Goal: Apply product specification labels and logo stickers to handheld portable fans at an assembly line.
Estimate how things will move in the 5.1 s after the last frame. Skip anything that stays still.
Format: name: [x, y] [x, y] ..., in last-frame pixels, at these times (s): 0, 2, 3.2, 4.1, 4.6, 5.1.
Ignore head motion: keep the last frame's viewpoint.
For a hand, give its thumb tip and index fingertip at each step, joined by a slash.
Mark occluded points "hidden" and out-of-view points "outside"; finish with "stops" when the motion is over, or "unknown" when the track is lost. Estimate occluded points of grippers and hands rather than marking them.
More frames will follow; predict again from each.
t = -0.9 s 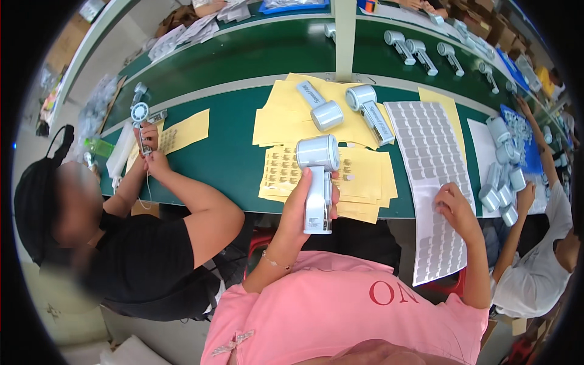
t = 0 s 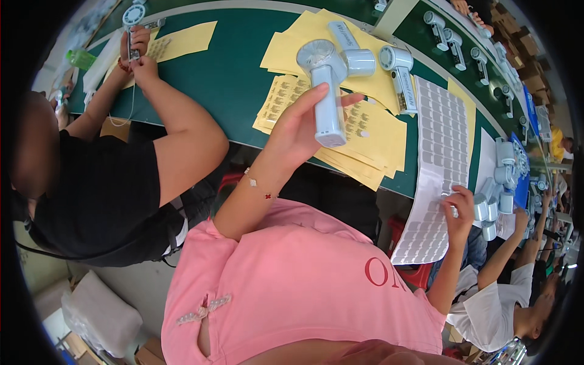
light blue handheld fan: [326, 89] [321, 110] [317, 109] stops
left hand: [315, 83]/[341, 85] [317, 90]/[335, 90] [314, 89]/[335, 90] stops
right hand: [449, 201]/[451, 198] [343, 152]/[346, 141] [343, 151]/[346, 142] [341, 158]/[344, 152] [343, 153]/[346, 145] [344, 153]/[350, 144]

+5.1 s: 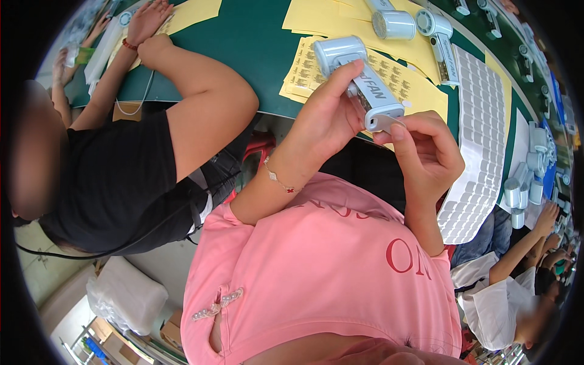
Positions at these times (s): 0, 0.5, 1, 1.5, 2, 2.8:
light blue handheld fan: [360, 80] [354, 79] [349, 78] outside outside outside
small grey specification label: [387, 123] [386, 122] [358, 116] hidden hidden hidden
light blue handheld fan: hidden hidden hidden outside outside [418, 71]
left hand: [355, 57]/[375, 58] [352, 60]/[371, 60] [341, 59]/[368, 68] [331, 60]/[308, 36] [336, 97]/[326, 73] [356, 95]/[362, 75]
right hand: [391, 127]/[398, 118] [387, 125]/[397, 118] [409, 100]/[390, 75] [310, 8]/outside outside [443, 87]/[400, 73]

